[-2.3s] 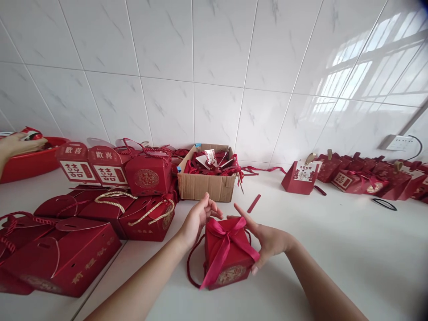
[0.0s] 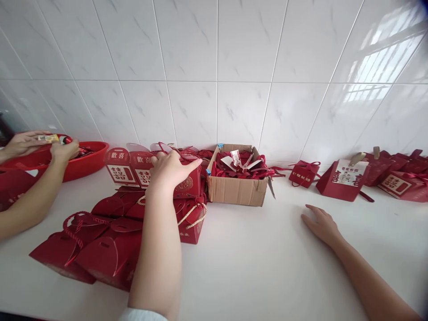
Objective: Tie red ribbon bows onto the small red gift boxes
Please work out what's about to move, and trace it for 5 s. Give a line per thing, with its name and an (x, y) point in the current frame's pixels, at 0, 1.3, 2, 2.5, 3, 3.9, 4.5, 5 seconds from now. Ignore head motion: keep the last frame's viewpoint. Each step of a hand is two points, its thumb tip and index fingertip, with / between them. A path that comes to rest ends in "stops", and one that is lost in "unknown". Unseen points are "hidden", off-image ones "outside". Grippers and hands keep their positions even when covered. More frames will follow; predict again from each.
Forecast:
small red gift box with gold emblem and cord handles: (187, 181) (187, 181) (187, 181) (187, 181) (184, 177) (265, 231) (278, 226) (279, 228)
left hand: (201, 161)/(181, 160) (175, 145)/(176, 148) (170, 148)/(174, 162) (179, 155)/(176, 161) (178, 148)/(179, 149) (271, 172)/(266, 155) (241, 170)/(231, 178) unknown
right hand: (304, 213)/(306, 206) (304, 214)/(306, 206) (305, 214)/(306, 206) (304, 214)/(305, 206) (304, 214)/(306, 206) (305, 214)/(305, 205) (300, 219)/(291, 206) (300, 255)/(279, 216)

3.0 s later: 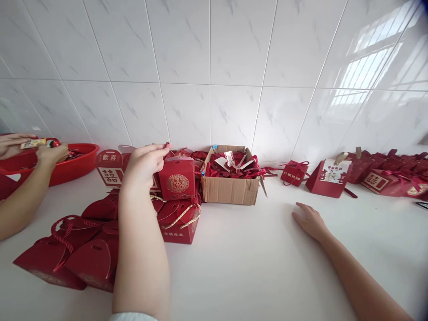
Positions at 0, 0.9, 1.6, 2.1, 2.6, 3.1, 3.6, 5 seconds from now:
small red gift box with gold emblem and cord handles: (178, 178) (250, 223) (270, 224) (270, 225) (271, 229) (270, 228) (264, 221) (264, 221)
left hand: (171, 149)/(173, 151) (257, 171)/(254, 156) (232, 170)/(223, 178) unknown
right hand: (295, 212)/(296, 204) (295, 212)/(296, 204) (290, 217)/(282, 204) (290, 250)/(270, 214) (296, 207)/(278, 196) (290, 233)/(274, 197) (277, 167)/(272, 157) unknown

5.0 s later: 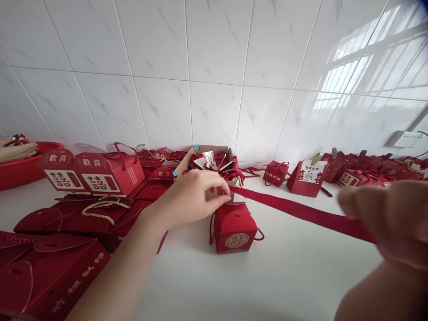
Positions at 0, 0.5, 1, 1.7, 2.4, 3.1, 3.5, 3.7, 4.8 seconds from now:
small red gift box with gold emblem and cord handles: (235, 228) (233, 229) (234, 231) (233, 232) (233, 232) (231, 232) (223, 229) (224, 232) (230, 237)
red satin ribbon: (301, 211) (323, 219) (347, 227) (271, 228) (269, 228) (266, 228) (256, 225) (256, 228) (261, 236)
left hand: (226, 196)/(226, 201) (235, 229)/(240, 209) (233, 236)/(233, 211) (236, 231)/(233, 215) (236, 232)/(239, 204) (240, 209)/(236, 213) (240, 191)/(237, 197) (239, 187)/(237, 195) (216, 178)/(208, 185)

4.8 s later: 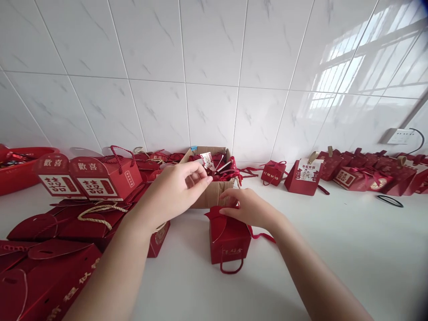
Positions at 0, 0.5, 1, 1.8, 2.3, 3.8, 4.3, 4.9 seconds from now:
small red gift box with gold emblem and cord handles: (229, 238) (228, 236) (222, 231) (220, 232) (219, 233) (227, 237) (227, 236) (228, 234)
red satin ribbon: (259, 235) (254, 242) (258, 200) (240, 229) (239, 228) (250, 233) (239, 216) (250, 223)
left hand: (213, 180)/(205, 186) (223, 223)/(204, 226) (209, 213)/(209, 214) (206, 204)/(210, 192) (206, 205)/(209, 198) (205, 208)/(203, 212) (170, 198)/(170, 199) (214, 211)/(214, 214)
right hand: (223, 212)/(219, 203) (247, 177)/(246, 160) (335, 152)/(334, 156) (221, 205)/(232, 211) (222, 204)/(233, 209) (221, 210)/(225, 217) (225, 205)/(227, 213) (246, 218)/(244, 213)

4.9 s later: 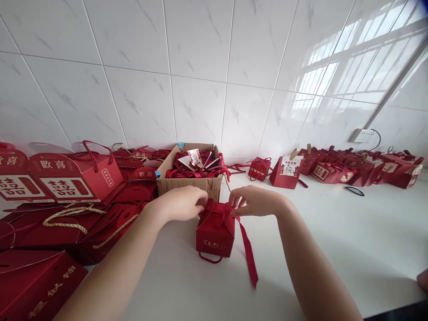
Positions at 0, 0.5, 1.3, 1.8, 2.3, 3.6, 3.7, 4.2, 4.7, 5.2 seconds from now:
red satin ribbon: (237, 218) (234, 215) (230, 208) (228, 212) (228, 203) (252, 219) (252, 219) (261, 216) (229, 197) (228, 184)
left hand: (201, 209)/(202, 212) (200, 214)/(199, 218) (171, 211)/(166, 207) (207, 214)/(201, 214) (206, 214)/(193, 214) (206, 213)/(197, 216) (206, 213)/(197, 216) (207, 210)/(189, 220) (212, 181)/(206, 193) (201, 156)/(214, 165)
right hand: (233, 214)/(231, 209) (232, 216)/(233, 215) (242, 213)/(246, 209) (238, 219)/(237, 216) (238, 206)/(233, 206) (230, 213)/(243, 212) (230, 213)/(243, 211) (229, 213)/(247, 217) (239, 178)/(247, 196) (264, 149)/(233, 155)

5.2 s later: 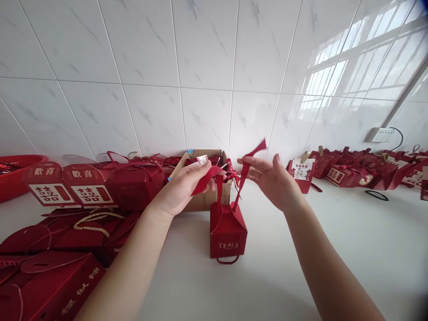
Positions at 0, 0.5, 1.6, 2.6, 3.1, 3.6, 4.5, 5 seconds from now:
small red gift box with gold emblem and cord handles: (227, 232) (229, 233) (228, 247) (229, 244) (229, 245) (229, 245) (231, 250) (230, 249)
red satin ribbon: (239, 189) (243, 180) (246, 191) (247, 188) (245, 189) (245, 190) (249, 188) (252, 185)
left hand: (213, 162)/(225, 171) (208, 161)/(222, 158) (217, 169)/(215, 169) (216, 173)/(218, 153) (216, 171)/(220, 154) (217, 172)/(220, 153) (215, 170)/(215, 149) (212, 170)/(207, 143)
right hand: (274, 153)/(244, 160) (261, 163)/(242, 158) (252, 176)/(251, 163) (257, 174)/(255, 166) (257, 174)/(254, 167) (257, 175)/(253, 167) (260, 170)/(259, 162) (266, 165)/(265, 156)

